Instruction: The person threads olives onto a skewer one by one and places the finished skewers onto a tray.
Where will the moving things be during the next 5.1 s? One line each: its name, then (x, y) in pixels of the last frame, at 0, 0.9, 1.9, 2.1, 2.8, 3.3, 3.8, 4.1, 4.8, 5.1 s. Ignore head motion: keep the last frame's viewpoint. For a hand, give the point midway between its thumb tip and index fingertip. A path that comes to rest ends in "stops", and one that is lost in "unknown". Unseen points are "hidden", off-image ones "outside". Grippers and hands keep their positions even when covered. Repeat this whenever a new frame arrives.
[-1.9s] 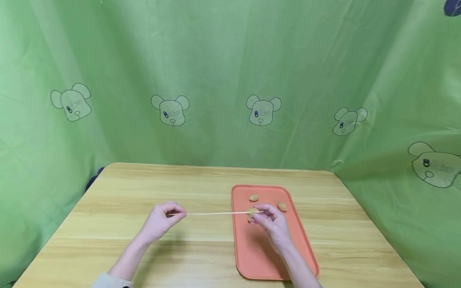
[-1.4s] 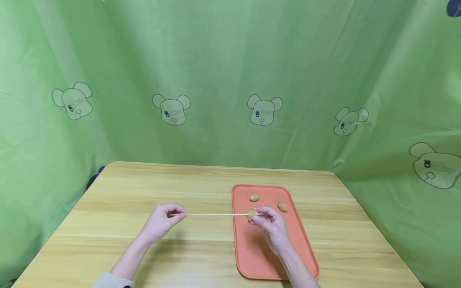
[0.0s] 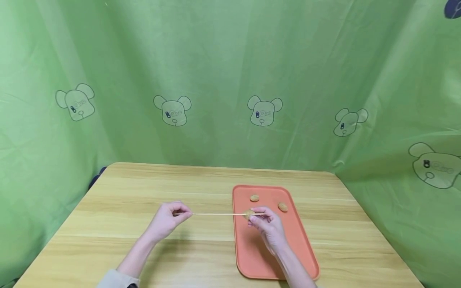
thin wooden skewer: (220, 214) (222, 214) (225, 215) (225, 215) (227, 215) (228, 216) stops
yellow-brown olive: (249, 214) (247, 214) (247, 215) (245, 215) (245, 215) (243, 216) (242, 216) (240, 217) (237, 217) (236, 219)
left hand: (204, 213) (207, 213) (209, 214) (210, 214) (211, 215) (212, 215) stops
right hand: (263, 213) (261, 212) (259, 213) (258, 214) (256, 214) (255, 214) (254, 215) (252, 215) (251, 216) (249, 217)

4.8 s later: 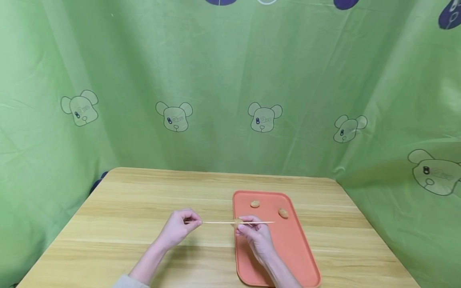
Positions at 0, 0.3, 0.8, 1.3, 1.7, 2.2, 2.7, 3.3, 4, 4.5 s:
yellow-brown olive: (237, 222) (236, 224) (234, 224) (233, 225) (231, 226) (229, 226) (227, 226) stops
right hand: (251, 221) (249, 222) (247, 223) (246, 223) (244, 224) (243, 225) (241, 224) stops

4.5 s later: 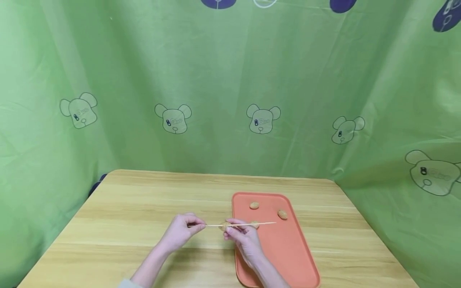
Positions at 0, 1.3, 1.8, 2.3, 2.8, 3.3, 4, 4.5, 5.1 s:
thin wooden skewer: (232, 225) (226, 221) (226, 222) (224, 221) (223, 223) (222, 223) stops
yellow-brown olive: (224, 226) (220, 223) (219, 224) (218, 224) (217, 225) stops
yellow-brown olive: (255, 225) (255, 225) (253, 226) (258, 226) (262, 221) (267, 219) (267, 220) (264, 221) (259, 221)
left hand: (218, 224) (213, 222) (212, 222) (210, 222) (208, 223) (208, 224) stops
right hand: (238, 223) (267, 218) (262, 223) (266, 223) (271, 220) (276, 218) (275, 218) (272, 219) (267, 220)

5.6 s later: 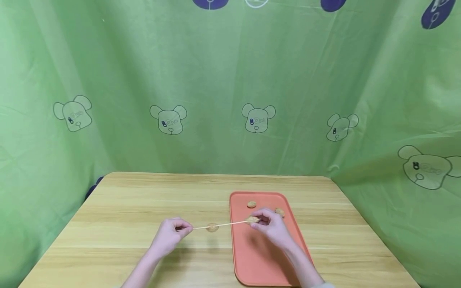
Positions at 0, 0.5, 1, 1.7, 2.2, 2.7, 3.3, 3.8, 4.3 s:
yellow-brown olive: (253, 220) (250, 215) (248, 214) (246, 214) (242, 213) (235, 215) (230, 217) (227, 219) (228, 220)
right hand: (261, 219) (261, 213) (260, 213) (259, 212) (255, 211) (248, 214) (243, 216) stops

